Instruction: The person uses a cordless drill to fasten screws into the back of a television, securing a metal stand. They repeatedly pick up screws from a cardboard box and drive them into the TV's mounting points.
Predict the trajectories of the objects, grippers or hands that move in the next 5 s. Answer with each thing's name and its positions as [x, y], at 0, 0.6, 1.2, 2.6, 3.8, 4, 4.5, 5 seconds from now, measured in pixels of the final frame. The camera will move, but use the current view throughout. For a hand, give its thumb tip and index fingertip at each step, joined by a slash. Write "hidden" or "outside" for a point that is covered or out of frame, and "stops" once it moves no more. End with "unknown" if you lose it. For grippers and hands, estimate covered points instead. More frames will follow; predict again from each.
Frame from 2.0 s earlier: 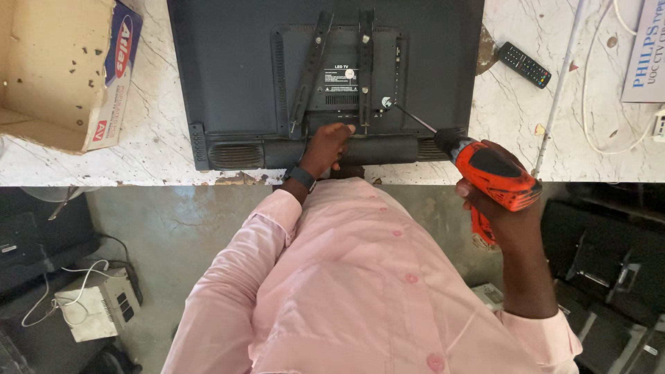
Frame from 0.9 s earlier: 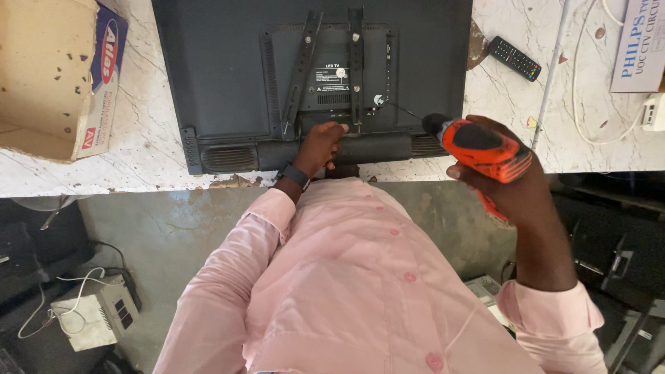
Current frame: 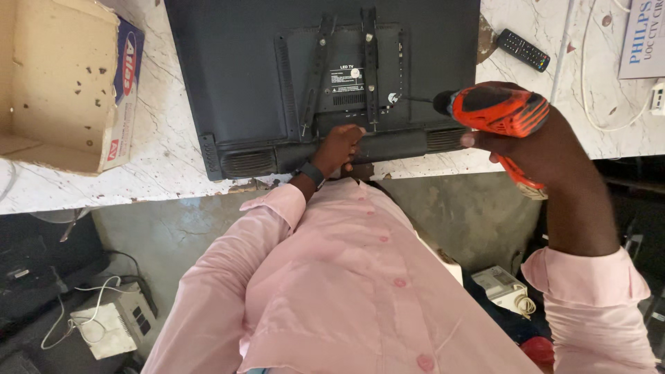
orange and black cordless drill: [497, 112] [523, 120] [533, 108] [538, 179] [530, 163] [527, 158] [536, 184] [574, 184]
left hand: [364, 128]/[359, 141] [374, 139]/[378, 152] [374, 130]/[385, 136] [363, 66]/[356, 95] [377, 58]/[367, 84] [379, 55]/[371, 78] [406, 53]/[401, 74] [433, 83]/[424, 103]
right hand: [459, 143]/[470, 99] [498, 154]/[497, 113] [508, 140]/[509, 93] [530, 205]/[516, 155] [532, 183]/[504, 161] [533, 171]/[502, 152] [514, 207]/[534, 155] [586, 196]/[554, 179]

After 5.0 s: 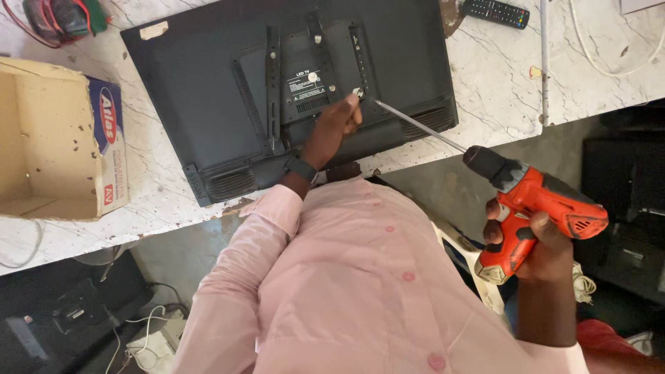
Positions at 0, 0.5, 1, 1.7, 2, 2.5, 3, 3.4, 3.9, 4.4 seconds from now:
orange and black cordless drill: [532, 199] [503, 164] [521, 156] [529, 128] [560, 130] [561, 126] [540, 111] [518, 99] [583, 111] [650, 131]
left hand: [356, 100]/[356, 121] [370, 148]/[367, 119] [396, 138]/[395, 111] [410, 123]/[399, 105] [424, 127]/[414, 107] [415, 134]/[405, 113] [401, 137]/[391, 119] [396, 132]/[385, 116] [409, 82]/[421, 99] [440, 91]/[463, 112]
right hand: [543, 216]/[511, 193] [482, 175]/[486, 143] [500, 169]/[509, 134] [508, 149]/[523, 106] [541, 151]/[550, 108] [538, 151]/[544, 108] [518, 141]/[520, 94] [500, 131]/[501, 84] [559, 138]/[560, 86] [630, 162]/[622, 105]

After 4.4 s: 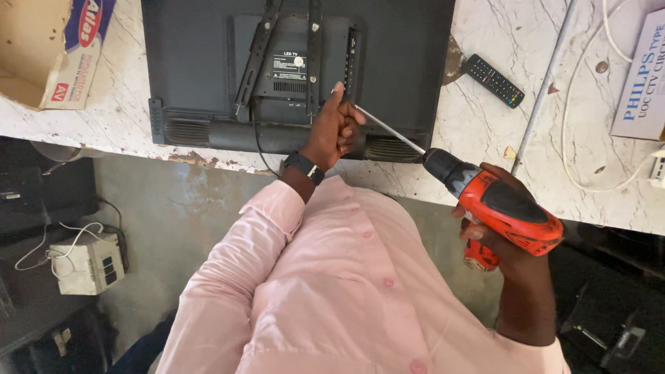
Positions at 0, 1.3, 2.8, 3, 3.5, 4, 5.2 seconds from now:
orange and black cordless drill: [497, 208] [516, 226] [358, 251] [363, 245] [365, 231] [334, 241] [388, 225]
left hand: [338, 87]/[356, 121] [346, 86]/[357, 88] [254, 49]/[245, 71] [261, 48]/[249, 70] [255, 36]/[248, 62] [272, 49]/[273, 63] [279, 64]/[274, 85]
right hand: [466, 232]/[486, 170] [481, 248]/[508, 182] [322, 271]/[371, 207] [324, 264]/[372, 200] [326, 246]/[375, 187] [318, 246]/[339, 190] [374, 241]/[372, 212]

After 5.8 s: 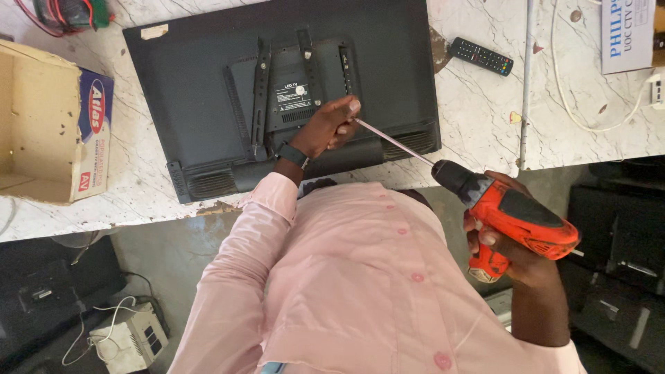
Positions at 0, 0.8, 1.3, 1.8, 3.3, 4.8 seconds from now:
orange and black cordless drill: [505, 212] [500, 209] [493, 205] [460, 190] [455, 175] [477, 193]
left hand: [355, 100]/[348, 119] [334, 97]/[348, 118] [347, 137]/[342, 153] [346, 138]/[340, 153] [343, 135]/[339, 149] [319, 83]/[347, 83]
right hand: [483, 236]/[490, 177] [483, 229]/[486, 177] [467, 223]/[481, 177] [438, 213]/[450, 164] [433, 197]/[442, 153] [456, 217]/[464, 159]

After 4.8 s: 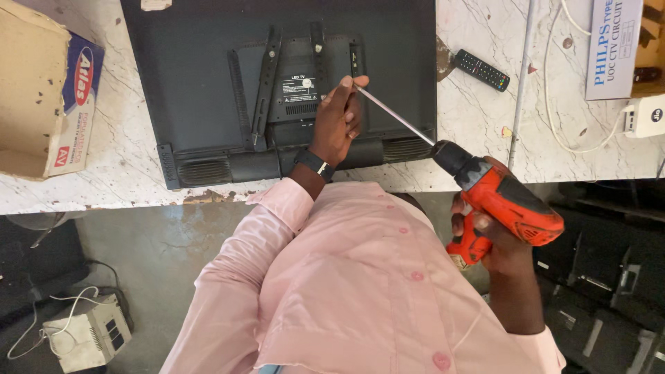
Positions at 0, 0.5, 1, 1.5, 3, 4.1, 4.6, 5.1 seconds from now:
orange and black cordless drill: [497, 199] [503, 190] [475, 170] [463, 158] [506, 177] [563, 243] [589, 254] [615, 216]
left hand: [345, 79]/[369, 83] [348, 130]/[356, 150] [352, 136]/[351, 154] [347, 136]/[347, 153] [374, 93]/[386, 110] [477, 79]/[494, 81] [479, 94]/[489, 98] [460, 94]/[478, 89]
right hand: [476, 220]/[483, 166] [476, 204]/[485, 180] [452, 188]/[461, 149] [444, 181]/[448, 137] [480, 202]/[494, 149] [566, 227]/[567, 207] [591, 247]/[594, 222] [591, 238]/[594, 195]

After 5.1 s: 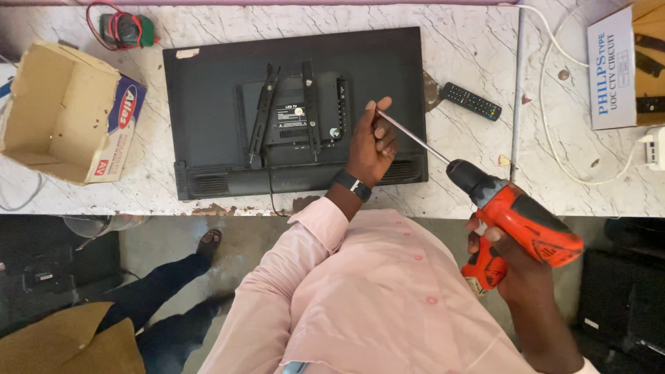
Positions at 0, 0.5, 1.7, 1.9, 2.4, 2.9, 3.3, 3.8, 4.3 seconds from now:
orange and black cordless drill: [509, 216] [479, 227] [411, 152] [405, 151] [390, 155] [386, 152] [392, 163] [470, 222] [439, 236]
left hand: [370, 105]/[391, 102] [359, 91]/[383, 87] [325, 152]/[330, 167] [326, 153]/[330, 168] [326, 157]/[331, 171] [319, 170]/[317, 162] [312, 163]/[318, 165] [295, 125]/[304, 122] [281, 105]/[297, 116]
right hand: [484, 238]/[494, 197] [447, 255]/[481, 193] [393, 173]/[397, 137] [384, 175]/[391, 134] [373, 181]/[380, 137] [369, 177]/[373, 137] [380, 187]/[384, 143] [447, 248]/[470, 191] [423, 265]/[441, 199]

